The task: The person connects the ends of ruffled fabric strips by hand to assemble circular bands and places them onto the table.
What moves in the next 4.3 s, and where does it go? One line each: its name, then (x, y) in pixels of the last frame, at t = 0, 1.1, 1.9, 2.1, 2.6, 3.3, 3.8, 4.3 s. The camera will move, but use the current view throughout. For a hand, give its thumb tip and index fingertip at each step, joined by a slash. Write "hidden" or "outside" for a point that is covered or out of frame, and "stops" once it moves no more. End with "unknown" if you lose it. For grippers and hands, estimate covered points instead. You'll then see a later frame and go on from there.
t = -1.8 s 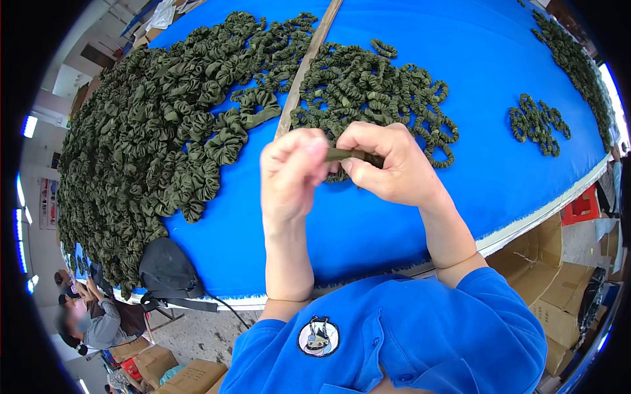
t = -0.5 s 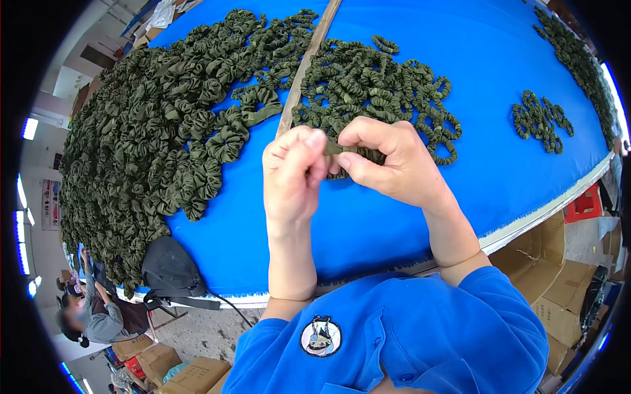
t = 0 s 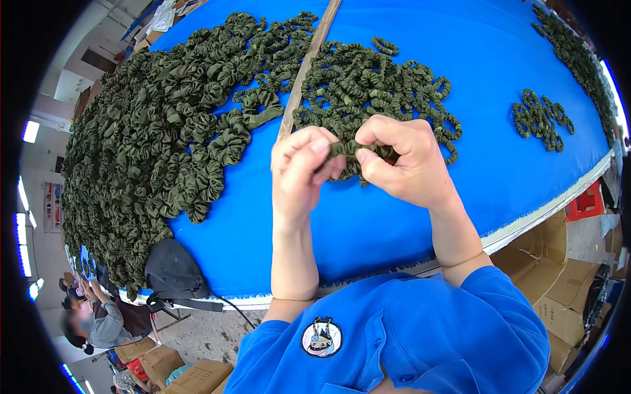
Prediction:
green ruffled fabric band: (355, 151) (356, 142) (329, 151) (339, 151) (337, 145) (347, 139) (351, 134) (349, 132)
left hand: (317, 140)/(328, 164) (319, 131)/(326, 157) (293, 134)/(303, 152) (312, 136)/(319, 153) (300, 130)/(299, 148) (329, 128)/(336, 138) (340, 137)/(340, 124) (341, 139)/(339, 123)
right hand: (365, 162)/(365, 157) (359, 154)/(353, 146) (347, 159)/(340, 158) (359, 158)/(345, 154) (361, 148)/(350, 146) (354, 129)/(346, 125) (368, 112)/(362, 110) (367, 111)/(361, 110)

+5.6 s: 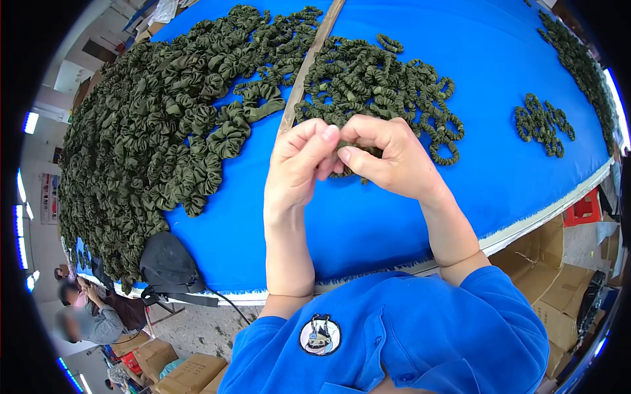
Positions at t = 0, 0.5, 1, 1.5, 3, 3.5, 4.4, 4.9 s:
green ruffled fabric band: (359, 150) (359, 146) (339, 142) (362, 144) (362, 144) (347, 142) (342, 129) (336, 122)
left hand: (330, 132)/(330, 149) (325, 129)/(326, 142) (296, 136)/(299, 151) (331, 132)/(336, 146) (333, 125)/(335, 144) (317, 126)/(318, 142) (304, 118)/(310, 121) (283, 118)/(290, 116)
right hand: (349, 160)/(349, 160) (359, 155)/(356, 153) (357, 156)/(355, 152) (361, 153)/(359, 151) (356, 154)/(350, 151) (367, 153)/(363, 150) (363, 150)/(353, 119) (383, 124)/(372, 105)

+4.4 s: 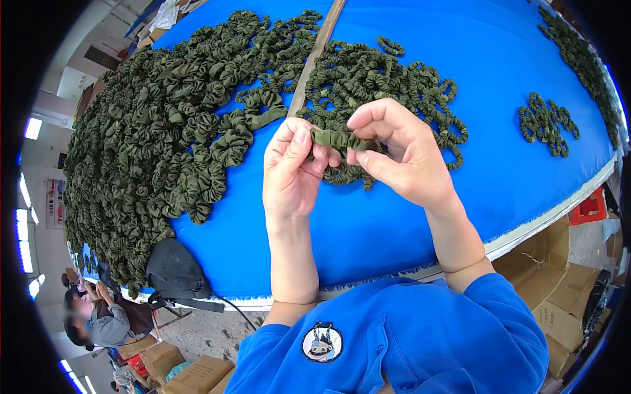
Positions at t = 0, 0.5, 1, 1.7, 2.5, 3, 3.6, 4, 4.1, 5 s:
green ruffled fabric band: (341, 140) (335, 133) (338, 126) (338, 126) (358, 151) (361, 157) (338, 161) (366, 159) (360, 160) (338, 150)
left hand: (302, 130)/(309, 133) (281, 130)/(289, 128) (280, 128)/(291, 126) (288, 124)/(299, 126) (337, 141)/(332, 138) (323, 145)/(321, 145) (298, 147)/(303, 172) (334, 151)/(332, 173) (329, 150)/(328, 173) (300, 135)/(303, 161)
right hand: (363, 161)/(351, 131) (383, 134)/(370, 115) (385, 121)/(361, 112) (369, 130)/(354, 121) (343, 156)/(342, 144) (359, 166)/(357, 165) (356, 169)/(356, 169) (359, 165)/(361, 164) (357, 168)/(359, 167) (352, 165)/(345, 155)

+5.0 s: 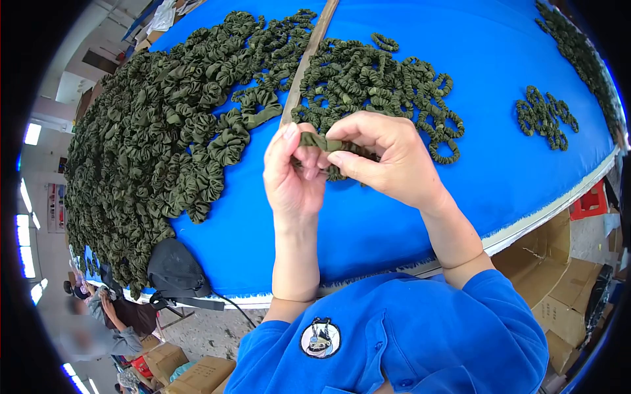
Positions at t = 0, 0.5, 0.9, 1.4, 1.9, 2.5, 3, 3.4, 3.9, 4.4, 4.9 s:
green ruffled fabric band: (328, 145) (331, 132) (337, 130) (341, 131) (334, 140) (353, 153) (346, 152) (345, 153) (349, 167) stops
left hand: (290, 132)/(294, 156) (297, 125)/(308, 140) (314, 121)/(319, 119) (320, 130)/(323, 122) (315, 136)/(312, 122) (320, 144)/(309, 128) (316, 142)/(306, 128) (311, 142)/(302, 130) (312, 142)/(310, 132) stops
right hand: (343, 160)/(335, 150) (345, 147)/(339, 123) (349, 141)/(342, 121) (355, 137)/(347, 121) (345, 145)/(336, 129) (346, 162)/(344, 155) (354, 155)/(348, 151) (355, 143)/(348, 142) (346, 147)/(338, 143) (344, 153)/(336, 152) (343, 153)/(336, 152)

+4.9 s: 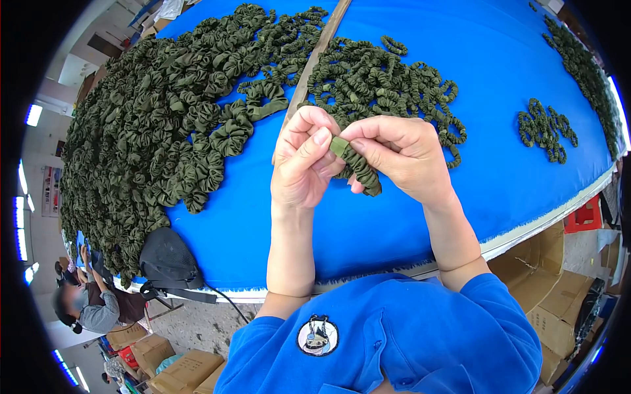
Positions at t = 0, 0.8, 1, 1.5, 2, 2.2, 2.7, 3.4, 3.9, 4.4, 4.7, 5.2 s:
green ruffled fabric band: (356, 164) (354, 165) (355, 163) (352, 157) (352, 159) (351, 162) (324, 144) (319, 198) (262, 217) (254, 226) (266, 208) (264, 215)
left hand: (322, 133)/(322, 124) (326, 131)/(323, 120) (327, 128)/(324, 117) (323, 127)/(318, 115) (326, 127)/(319, 117) (326, 130)/(319, 117) (287, 121)/(280, 110) (299, 169)/(300, 167) (214, 230)/(213, 224) (123, 386)/outside outside (145, 385)/(129, 391)
right hand: (354, 148)/(347, 147) (357, 146)/(350, 142) (358, 146)/(351, 140) (359, 143)/(351, 137) (359, 144)/(352, 138) (362, 146)/(356, 144) (353, 142)/(345, 129) (319, 173)/(308, 158) (257, 212)/(248, 206) (248, 221)/(240, 212) (263, 201)/(254, 195) (261, 210)/(252, 202)

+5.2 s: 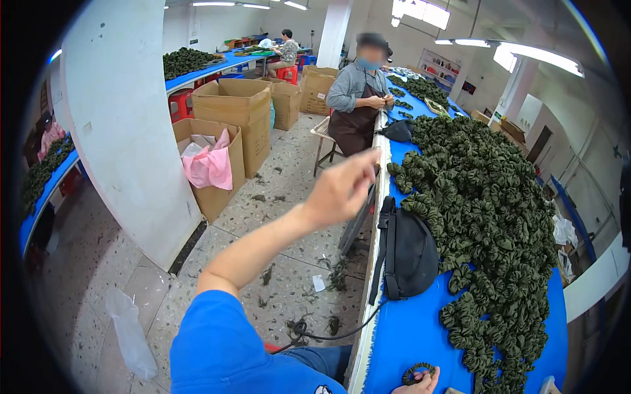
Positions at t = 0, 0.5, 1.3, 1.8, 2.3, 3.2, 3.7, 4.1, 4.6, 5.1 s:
green ruffled fabric band: (418, 373) (418, 374) (419, 372) (420, 373) (420, 374) (425, 371) (419, 377) outside (439, 390) (427, 357)
left hand: (361, 183)/(375, 155) (295, 353)/(294, 349) (305, 245)/(303, 222) (381, 240)/(387, 235) (381, 388)/(384, 386) (426, 392)/(434, 390) outside unknown
right hand: (424, 375)/(431, 367) (424, 374)/(428, 367) (428, 373)/(435, 366) (430, 376)/(440, 367) (429, 377)/(439, 369) (428, 377)/(438, 367) (435, 381)/(430, 379) outside outside (454, 337)/(445, 335)

